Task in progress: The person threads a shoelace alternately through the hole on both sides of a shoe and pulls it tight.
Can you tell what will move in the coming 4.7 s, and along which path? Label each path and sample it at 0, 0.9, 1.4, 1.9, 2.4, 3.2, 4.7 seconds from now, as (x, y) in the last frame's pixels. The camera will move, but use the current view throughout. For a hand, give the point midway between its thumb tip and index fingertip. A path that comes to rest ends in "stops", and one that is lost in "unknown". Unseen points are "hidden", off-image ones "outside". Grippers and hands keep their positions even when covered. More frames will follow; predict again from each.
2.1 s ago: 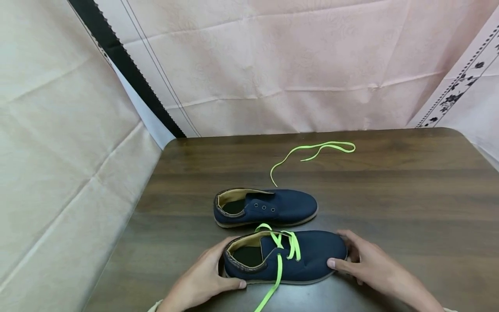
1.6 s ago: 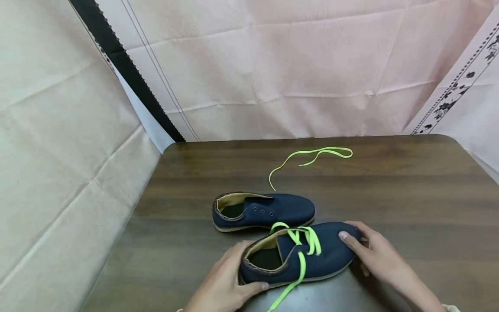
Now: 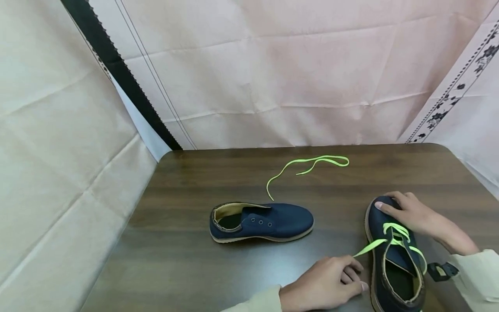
navy shoe with green laces: (395, 253) (390, 244) stops
neon green shoelace: (314, 159) (314, 159) (314, 159) (314, 157) (314, 158) (314, 161) (289, 191)
left hand: (366, 284) (340, 284) (332, 311) (324, 310) (327, 307) (327, 306) (258, 212)
right hand: (381, 200) (295, 199) (280, 198) (268, 199) (271, 194) (280, 184) (276, 236)

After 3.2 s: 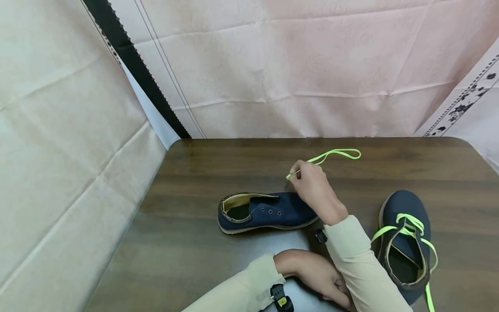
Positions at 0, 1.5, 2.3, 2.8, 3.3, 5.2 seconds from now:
navy shoe with empty eyelets: (269, 212) (274, 213) (278, 212) (280, 212) (284, 209) (272, 230)
neon green shoelace: (326, 154) (299, 184) (305, 190) (306, 190) (306, 190) (285, 252)
left hand: (335, 300) (268, 205) (275, 213) (278, 210) (280, 216) (276, 202)
right hand: (290, 177) (285, 229) (280, 229) (278, 225) (282, 223) (288, 276)

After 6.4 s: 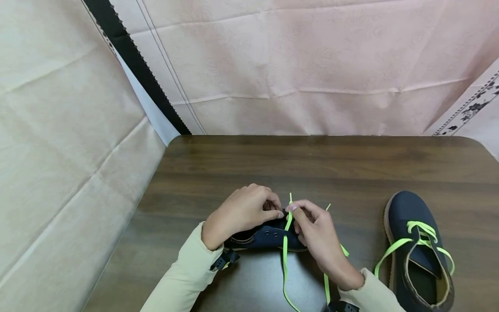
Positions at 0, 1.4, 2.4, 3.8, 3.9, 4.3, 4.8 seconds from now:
left hand: (281, 215) (277, 201) (274, 183) (286, 191) (285, 202) (283, 210) (285, 197)
right hand: (287, 209) (280, 216) (279, 219) (283, 205) (283, 202) (285, 191) (295, 183)

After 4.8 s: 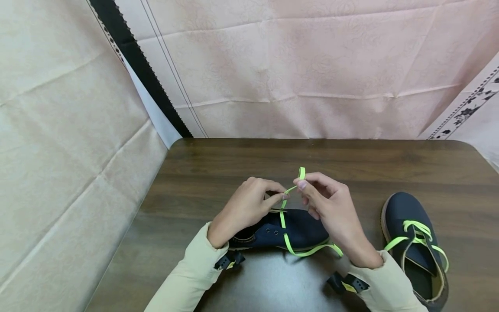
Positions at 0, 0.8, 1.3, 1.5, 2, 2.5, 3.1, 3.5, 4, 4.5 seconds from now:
neon green shoelace: (288, 243) (287, 240) (288, 239) (289, 240) (289, 240) (289, 242) (284, 222) stops
left hand: (286, 197) (293, 194) (290, 200) (288, 204) (300, 207) (305, 206) (281, 179) (278, 173) (276, 181) (269, 228)
right hand: (296, 183) (325, 173) (331, 170) (333, 172) (332, 175) (324, 186) (303, 208) (297, 216) (286, 223) (282, 232)

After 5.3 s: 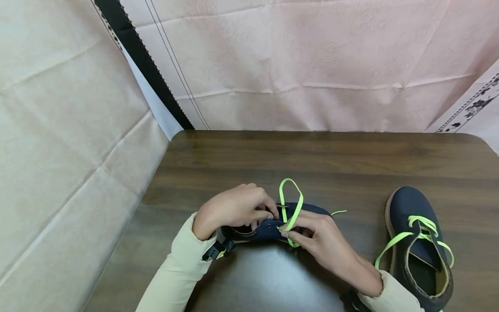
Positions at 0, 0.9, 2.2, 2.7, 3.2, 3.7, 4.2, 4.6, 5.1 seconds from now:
left hand: (273, 219) (266, 225) (250, 197) (248, 179) (247, 164) (254, 159) (249, 151) (250, 153) (272, 174)

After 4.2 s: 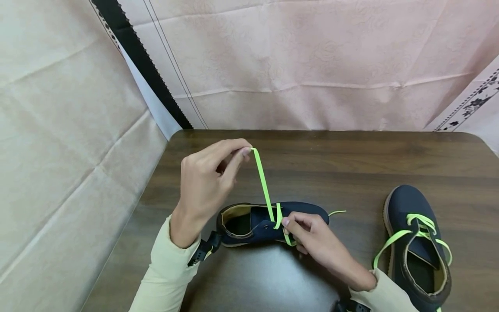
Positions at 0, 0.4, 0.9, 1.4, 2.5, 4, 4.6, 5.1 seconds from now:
neon green shoelace: (278, 217) (279, 218) (278, 216) (277, 216) (279, 222) (288, 236) stops
left hand: (247, 150) (249, 151) (271, 172) (262, 207) (261, 197) (254, 190) (263, 194) (258, 181)
right hand: (281, 228) (286, 210) (277, 182) (287, 182) (269, 213) stops

